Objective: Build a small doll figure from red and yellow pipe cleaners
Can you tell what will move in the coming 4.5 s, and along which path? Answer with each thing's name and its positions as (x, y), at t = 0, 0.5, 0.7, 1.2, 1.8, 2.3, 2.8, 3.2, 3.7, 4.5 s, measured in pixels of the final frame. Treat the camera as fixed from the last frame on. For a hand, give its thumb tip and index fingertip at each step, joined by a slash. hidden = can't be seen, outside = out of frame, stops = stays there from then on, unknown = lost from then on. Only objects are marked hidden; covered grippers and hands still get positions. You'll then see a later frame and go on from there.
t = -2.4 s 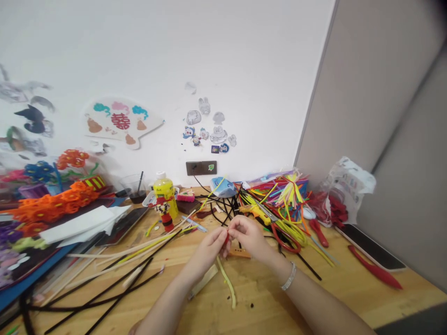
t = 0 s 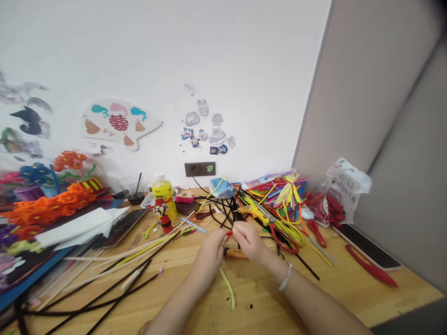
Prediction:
left hand: (228, 236)/(233, 241) (225, 230)/(224, 246) (226, 230)/(225, 246) (230, 233)/(226, 243) (228, 231)/(225, 244) (228, 231)/(225, 241) (229, 234)/(227, 246) (226, 232)/(219, 248) (229, 236)/(231, 241) (225, 238)/(228, 234)
right hand: (234, 229)/(239, 241) (232, 234)/(237, 245) (233, 234)/(238, 245) (233, 232)/(238, 243) (232, 233)/(235, 244) (231, 230)/(233, 239) (231, 231)/(239, 242) (229, 233)/(226, 233) stops

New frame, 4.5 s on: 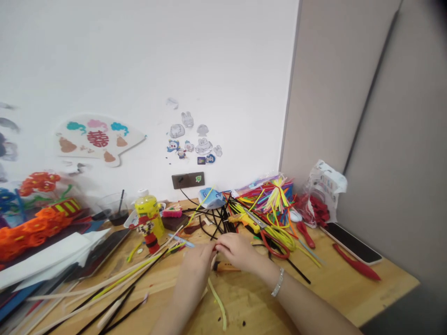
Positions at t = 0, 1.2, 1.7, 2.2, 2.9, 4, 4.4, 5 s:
small red pipe cleaner coil: (214, 247) (199, 244) (197, 242) (204, 245) (204, 247) (211, 255) (197, 252) (182, 246)
long red pipe cleaner: hidden hidden hidden hidden hidden (226, 231) (223, 236) (218, 273)
left hand: (215, 252)/(218, 248) (203, 243)/(204, 244) (202, 241)/(204, 247) (208, 245)/(210, 249) (213, 245)/(213, 252) (222, 249)/(222, 249) (208, 243)/(211, 247) (189, 235)/(202, 232)
right hand: (217, 247)/(217, 250) (265, 219)/(263, 218) (267, 209)/(266, 214) (264, 203)/(257, 200) (264, 221)/(267, 224) (234, 222)/(233, 216) (228, 231)/(229, 234) (227, 278)/(217, 284)

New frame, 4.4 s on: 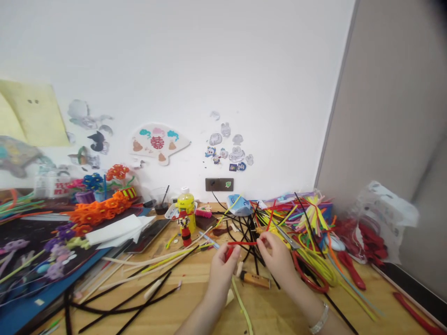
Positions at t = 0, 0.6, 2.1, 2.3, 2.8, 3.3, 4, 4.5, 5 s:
small red pipe cleaner coil: (229, 252) (215, 243) hidden hidden hidden hidden hidden hidden hidden
long red pipe cleaner: (254, 244) (248, 279) (202, 245) (199, 247) (201, 263) (199, 282) (196, 280) (197, 280) (189, 265)
left hand: (241, 246)/(241, 251) (224, 234)/(233, 235) (238, 250)/(237, 252) (234, 247)/(235, 251) (238, 252)/(239, 252) (240, 259)/(247, 260) (239, 258)/(245, 254) (240, 262)/(248, 260) (235, 257)/(242, 262)
right hand: (259, 240)/(258, 243) (256, 288)/(246, 291) (250, 252)/(253, 258) (254, 248)/(255, 254) (255, 243)/(253, 247) (257, 245)/(254, 250) (256, 245)/(252, 245) (257, 247)/(256, 256) (253, 263)/(254, 269)

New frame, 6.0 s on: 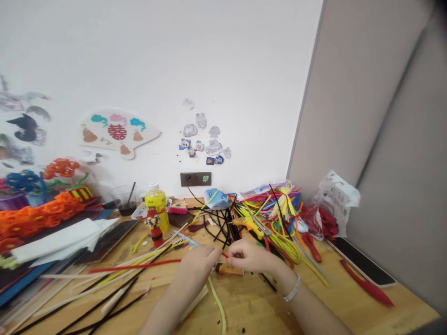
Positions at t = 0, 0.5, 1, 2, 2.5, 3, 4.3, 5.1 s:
long red pipe cleaner: (159, 263) (162, 277) (162, 269) (170, 270) (166, 270) (182, 285) (179, 288) (187, 285)
left hand: (209, 257)/(218, 258) (212, 255)/(222, 248) (212, 256)/(222, 255) (218, 260)/(225, 253) (218, 262)/(224, 259) (219, 263)/(228, 239) (218, 256)/(226, 235) (224, 258)/(232, 239)
right hand: (228, 261)/(238, 267) (228, 238)/(227, 251) (228, 248)/(236, 258) (226, 245)/(232, 259) (226, 257)/(232, 267) (227, 242)/(229, 256) (227, 240)/(227, 254) (230, 239)/(229, 254)

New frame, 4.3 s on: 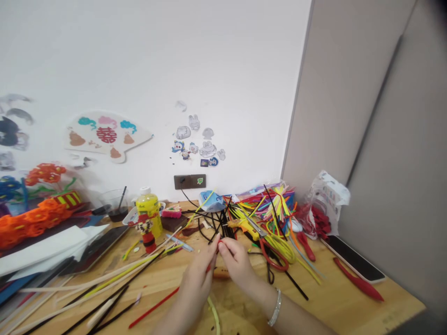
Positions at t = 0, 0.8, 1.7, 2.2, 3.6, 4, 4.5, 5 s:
long red pipe cleaner: (171, 295) (179, 292) (175, 286) (173, 287) (182, 279) (174, 281) (185, 275) (207, 298)
left hand: (212, 260)/(220, 238) (218, 262)/(226, 242) (214, 257)/(224, 241) (210, 255)/(222, 241) (214, 264)/(226, 245) (210, 253)/(213, 229) (211, 254)/(214, 240) (205, 249)/(206, 240)
right hand: (221, 243)/(221, 258) (224, 242)/(223, 257) (220, 244)/(220, 259) (221, 244)/(221, 258) (222, 242)/(223, 255) (213, 246)/(209, 251) (214, 247)/(207, 248) (238, 334)/outside

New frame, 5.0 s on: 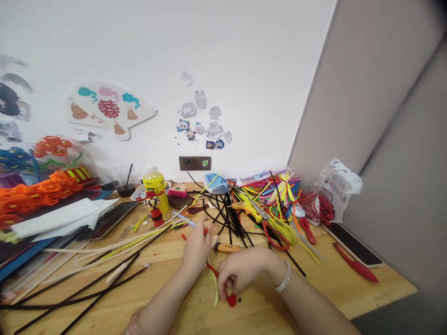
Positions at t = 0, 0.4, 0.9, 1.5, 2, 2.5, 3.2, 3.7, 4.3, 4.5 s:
small red pipe cleaner coil: (205, 231) (202, 222) (212, 228) (219, 224) (218, 224) (219, 227) (218, 225) (207, 224) (199, 229) (197, 227)
long red pipe cleaner: (211, 268) (209, 231) (232, 214) (223, 221) (220, 223) (222, 226) (221, 225) (238, 228) (241, 257) (241, 260)
left hand: (210, 227)/(210, 218) (206, 222)/(210, 222) (216, 222)/(221, 226) (220, 228)/(217, 226) (222, 229)/(221, 227) (221, 230)/(222, 227) (222, 229)/(222, 228) (217, 225)/(217, 234) (218, 225)/(209, 231) (215, 223)/(208, 227)
right hand: (239, 299)/(230, 311) (211, 259)/(212, 264) (235, 216)/(228, 213) (228, 224)/(218, 216) (227, 226)/(217, 217) (229, 229)/(222, 223) (226, 230)/(218, 226) (230, 215)/(230, 210) (224, 225)/(226, 222) (243, 211)/(247, 208)

